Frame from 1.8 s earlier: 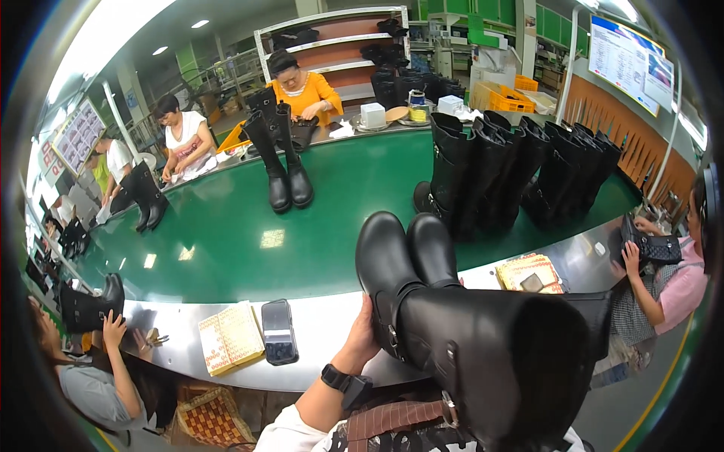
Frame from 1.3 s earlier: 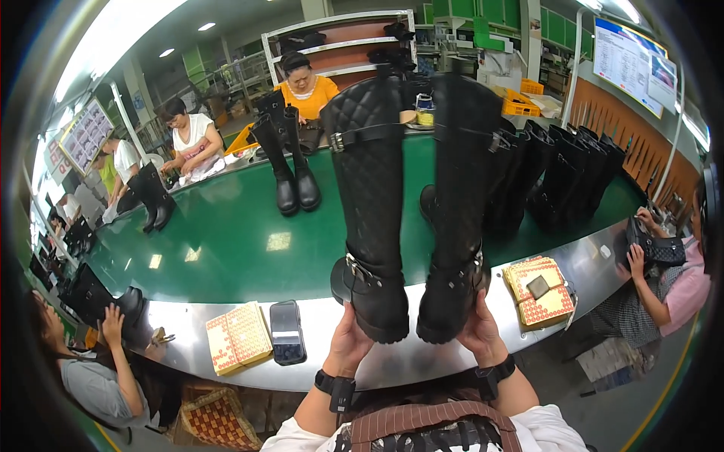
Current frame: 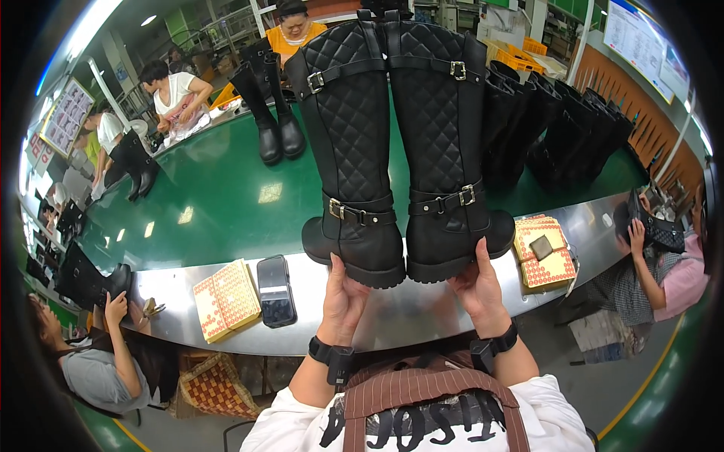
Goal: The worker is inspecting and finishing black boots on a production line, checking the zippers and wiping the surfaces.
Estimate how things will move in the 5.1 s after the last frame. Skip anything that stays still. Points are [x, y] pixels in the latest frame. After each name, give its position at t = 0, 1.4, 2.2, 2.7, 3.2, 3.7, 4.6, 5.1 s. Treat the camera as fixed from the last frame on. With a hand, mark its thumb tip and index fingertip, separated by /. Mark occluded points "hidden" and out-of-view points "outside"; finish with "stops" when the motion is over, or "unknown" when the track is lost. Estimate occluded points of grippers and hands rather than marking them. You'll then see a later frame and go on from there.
black quilted tall boot: [348, 158] hidden hidden hidden [307, 188] [309, 182] [375, 212] [380, 214]
black quilted tall boot: [441, 156] [440, 213] [456, 223] stops
right hand: [484, 238]/[459, 235] [429, 262]/[430, 238] [540, 275]/[543, 272] [541, 275]/[543, 273] [542, 274]/[544, 272] [541, 274]/[543, 272] [558, 147]/[557, 142] [428, 121]/[444, 116]

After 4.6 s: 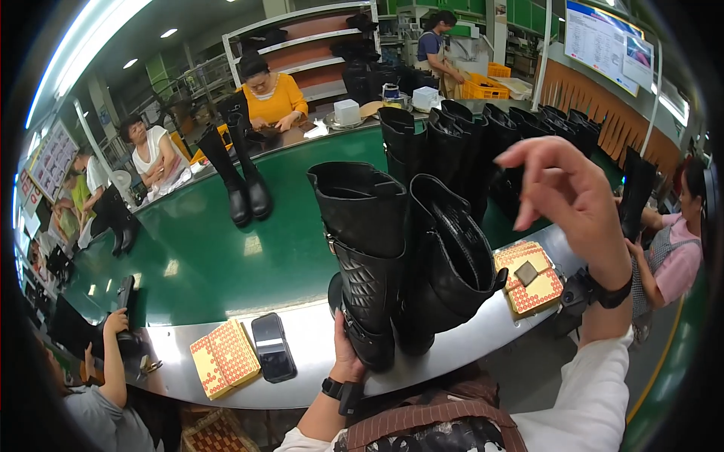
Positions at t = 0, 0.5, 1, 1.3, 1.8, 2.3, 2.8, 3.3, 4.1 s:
black quilted tall boot: [364, 266] [369, 267] [374, 269] [361, 288] [333, 302] [254, 269] [271, 127] [288, 136] [273, 159]
black quilted tall boot: [441, 269] [441, 269] [441, 269] [441, 269] [410, 259] [313, 267] [297, 133] [304, 142] [303, 151]
small red round sticker: hidden [406, 199] [402, 271] [400, 292] [318, 315] [264, 178] [244, 102] [264, 116] hidden
pair of black tall boots: [421, 149] [421, 149] [421, 149] [421, 149] [421, 149] [421, 149] [421, 149] [421, 149] [365, 177]
right hand: [531, 190]/[530, 185] [411, 190]/[425, 183] [409, 197]/[403, 168] [417, 245]/[399, 203] [410, 339]/[408, 311] [421, 303]/[411, 285] [438, 286]/[434, 284] [429, 293]/[427, 292] [431, 279]/[430, 278]

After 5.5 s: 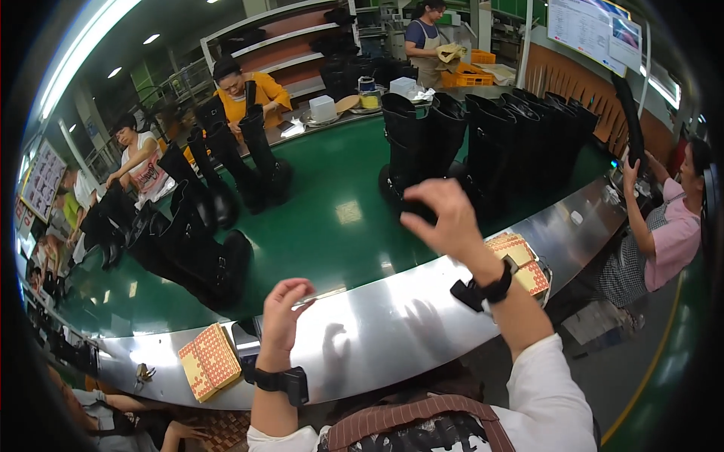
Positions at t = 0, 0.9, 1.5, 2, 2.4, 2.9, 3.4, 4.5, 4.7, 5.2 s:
black quilted tall boot: [403, 149] [381, 237] [298, 287] [311, 296] [315, 362] [287, 284] [270, 287] [294, 291] [275, 294] [271, 296]
black quilted tall boot: [443, 141] [440, 182] [493, 247] [495, 243] [495, 243] [495, 243] [495, 243] [495, 243] [495, 243] [488, 252]
left hand: [297, 287]/[299, 282] [403, 312]/[356, 263] [325, 333]/[304, 310] [355, 381]/[323, 355] outside [278, 318]/[174, 328] [337, 352]/[324, 337] [342, 346]/[330, 333] [336, 345]/[321, 339] [423, 314]/[409, 274]
right hand: [409, 220]/[414, 198] [396, 277]/[408, 223] [519, 251]/[518, 215] [349, 311]/[352, 229] [347, 289]/[337, 279] [354, 309]/[355, 292] [342, 337]/[350, 347] [334, 295]/[339, 326] [389, 319]/[400, 298] [500, 337]/[522, 306]

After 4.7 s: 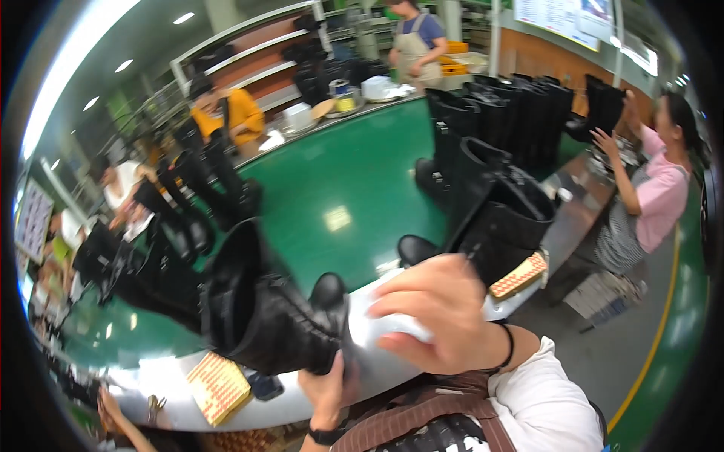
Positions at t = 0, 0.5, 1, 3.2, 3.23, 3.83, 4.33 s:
black quilted tall boot: [271, 311] [266, 314] [266, 314] [289, 310] [289, 309] [319, 243] [338, 244]
black quilted tall boot: [492, 226] [482, 242] [483, 224] [473, 256] [474, 255] [297, 332] [304, 325]
left hand: [340, 355]/[325, 349] [423, 313]/[404, 274] [437, 271]/[417, 246] [351, 334]/[344, 316] [350, 332]/[345, 314] [377, 338]/[370, 323] [362, 343]/[357, 325]
right hand: [388, 326]/[397, 302] [506, 327]/[524, 293] [515, 225]/[561, 180] [433, 314]/[421, 297] [434, 312]/[421, 297] [402, 310]/[412, 256] [409, 270]/[389, 263]

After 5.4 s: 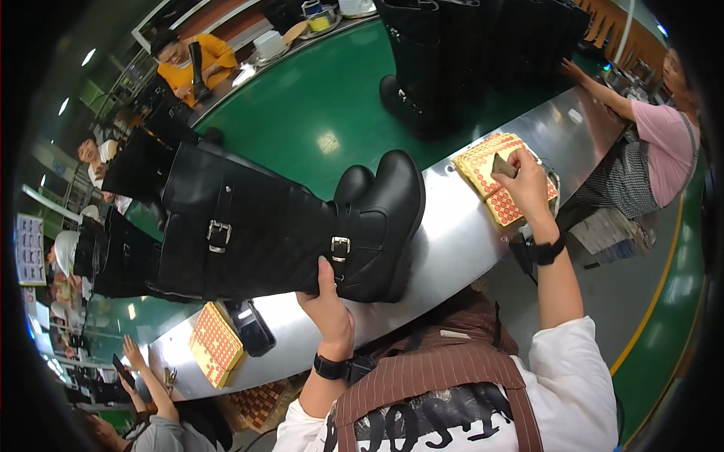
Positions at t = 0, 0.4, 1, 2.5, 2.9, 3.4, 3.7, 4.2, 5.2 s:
black quilted tall boot: [354, 186] [354, 183] [353, 182] [352, 184] [353, 184] [349, 184] [343, 183] [332, 183] [342, 189]
black quilted tall boot: [288, 232] [284, 236] [280, 236] [282, 235] [284, 234] [283, 236] [279, 239] [273, 246] [282, 256]
gray-brown square cleaning block: [503, 167] [410, 208] [405, 229] [404, 234] [398, 236] [394, 228] [390, 261] [375, 222] [441, 200]
left hand: [321, 261]/[312, 251] [312, 259]/[302, 249] [301, 260]/[296, 250] [303, 259]/[296, 250] [304, 259]/[296, 249] [302, 259]/[296, 249] [295, 262]/[291, 251] [290, 267]/[286, 254] [309, 286]/[300, 271]
right hand: [491, 176]/[507, 160] [389, 211]/[404, 214] [387, 243]/[405, 228] [390, 234]/[411, 224] [388, 236]/[401, 228] [386, 228]/[404, 221] [389, 268]/[407, 249] [377, 227]/[397, 218] [440, 189]/[452, 171]

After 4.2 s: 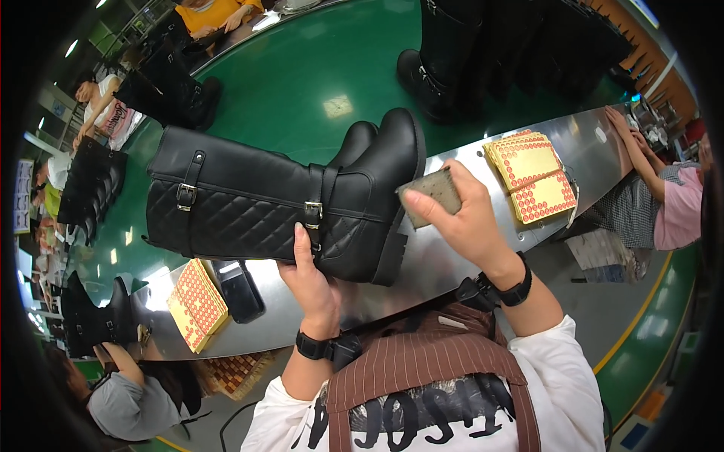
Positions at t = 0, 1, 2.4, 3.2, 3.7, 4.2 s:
black quilted tall boot: [358, 144] [367, 151] [345, 150] [301, 142] [445, 113] [257, 177]
black quilted tall boot: [279, 203] [288, 217] [281, 223] [441, 117] [368, 142] [496, 151]
gray-brown square cleaning block: [431, 198] [480, 187] [485, 179] hidden hidden hidden
left hand: [296, 231]/[291, 214] [315, 255]/[305, 236] [313, 248]/[303, 232] [385, 257]/[334, 212] [403, 231]/[388, 183] [335, 260]/[309, 222]
right hand: [409, 201]/[429, 195] [470, 173]/[485, 158] [481, 198]/[479, 175] [392, 246]/[414, 197] [442, 214]/[446, 192] [454, 233]/[456, 207]

